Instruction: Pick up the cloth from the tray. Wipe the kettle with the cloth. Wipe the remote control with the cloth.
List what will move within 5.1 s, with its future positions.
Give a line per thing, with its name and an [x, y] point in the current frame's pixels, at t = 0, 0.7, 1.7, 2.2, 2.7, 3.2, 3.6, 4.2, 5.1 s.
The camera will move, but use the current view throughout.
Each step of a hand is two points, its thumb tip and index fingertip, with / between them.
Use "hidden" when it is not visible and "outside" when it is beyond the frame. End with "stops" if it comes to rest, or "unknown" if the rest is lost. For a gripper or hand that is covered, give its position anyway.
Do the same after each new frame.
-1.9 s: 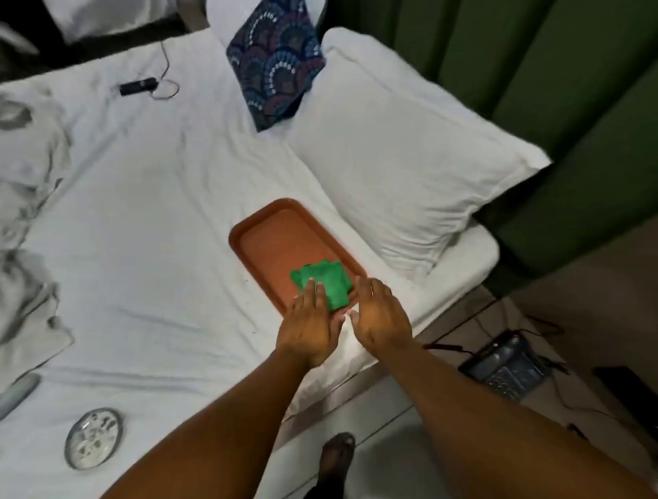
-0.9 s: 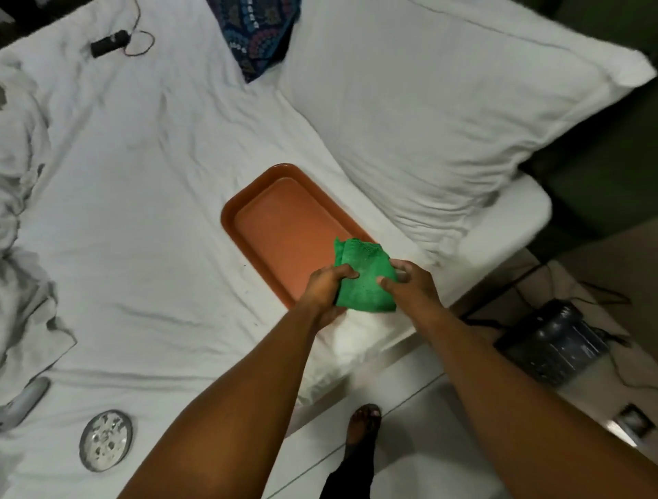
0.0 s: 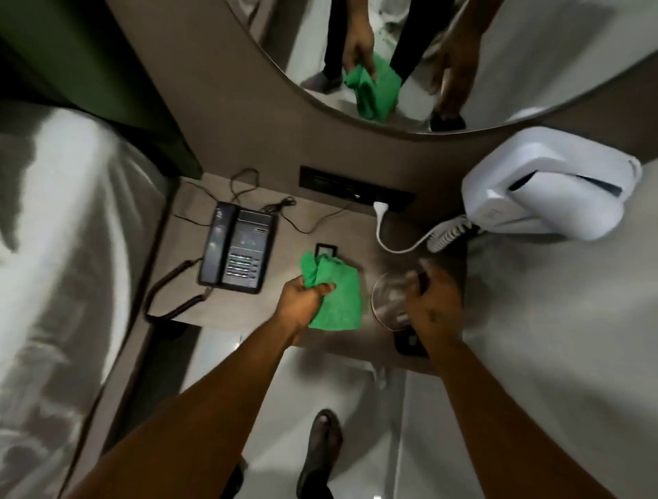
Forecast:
green cloth: [334, 292] [399, 267] [407, 268] [370, 276] [336, 295] [329, 236] [320, 260] [315, 247] [335, 275]
left hand: [332, 291]/[332, 282] [392, 262]/[399, 262] [393, 269]/[399, 262] [365, 280]/[367, 271] [321, 288]/[332, 280] [332, 309]/[306, 292] stops
right hand: [413, 276]/[423, 266] [440, 268]/[445, 258] [442, 266]/[444, 259] [437, 265]/[447, 255] [338, 288]/[337, 283] [338, 256]/[333, 239] [332, 286]/[317, 261] [327, 260]/[321, 250] [336, 277]/[337, 264]

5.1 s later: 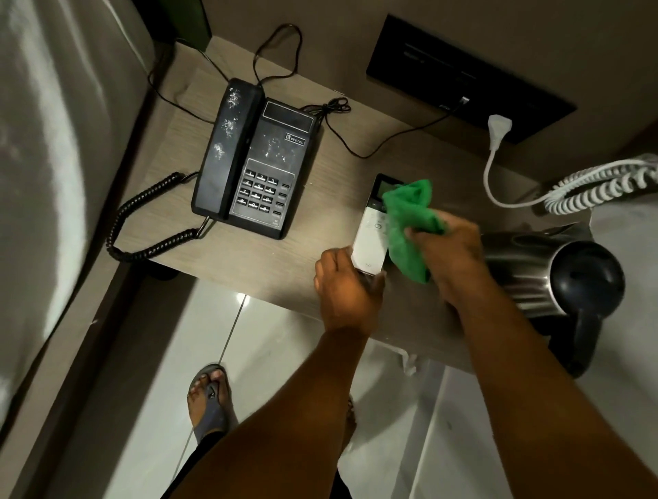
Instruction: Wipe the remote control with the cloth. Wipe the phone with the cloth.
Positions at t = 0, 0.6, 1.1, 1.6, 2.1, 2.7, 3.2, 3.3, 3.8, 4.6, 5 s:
green cloth: [410, 225] [270, 116] [278, 107] [287, 96] [295, 98] [258, 80] [215, 110] [223, 94] [220, 130] [268, 76] [280, 170]
left hand: [386, 276]/[353, 252] [296, 231]/[194, 187] [283, 221]/[197, 186] [284, 222]/[200, 188] [285, 222]/[199, 187] [278, 219]/[198, 188] [258, 203]/[201, 190] [274, 214]/[201, 190] [261, 205]/[199, 190] [286, 221]/[201, 187] [290, 225]/[199, 184]
right hand: [408, 229]/[411, 210] [267, 160]/[265, 127] [279, 138]/[279, 131] [282, 130]/[281, 116] [289, 118]/[295, 109] [246, 127]/[250, 79] [207, 142]/[211, 110] [219, 120]/[220, 91] [225, 166]/[209, 131] [272, 107]/[271, 91] [284, 186]/[285, 172]

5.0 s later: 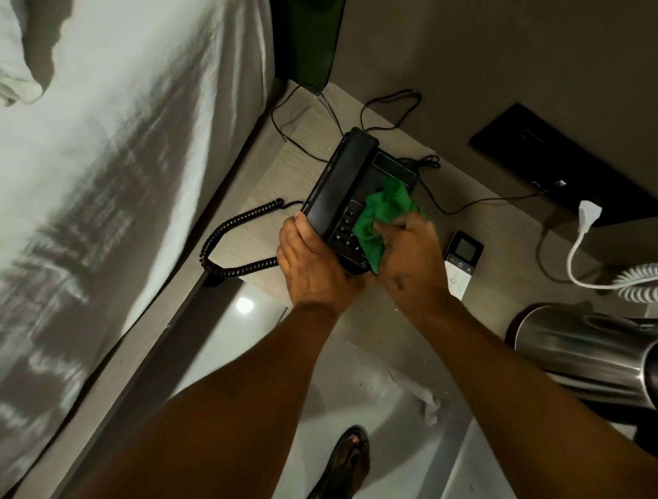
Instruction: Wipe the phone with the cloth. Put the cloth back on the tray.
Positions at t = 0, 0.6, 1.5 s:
green cloth: [382, 217] [247, 175] outside
left hand: [379, 269]/[300, 215] [201, 182]/[194, 162] outside
right hand: [385, 233]/[385, 219] [281, 144]/[241, 157] outside

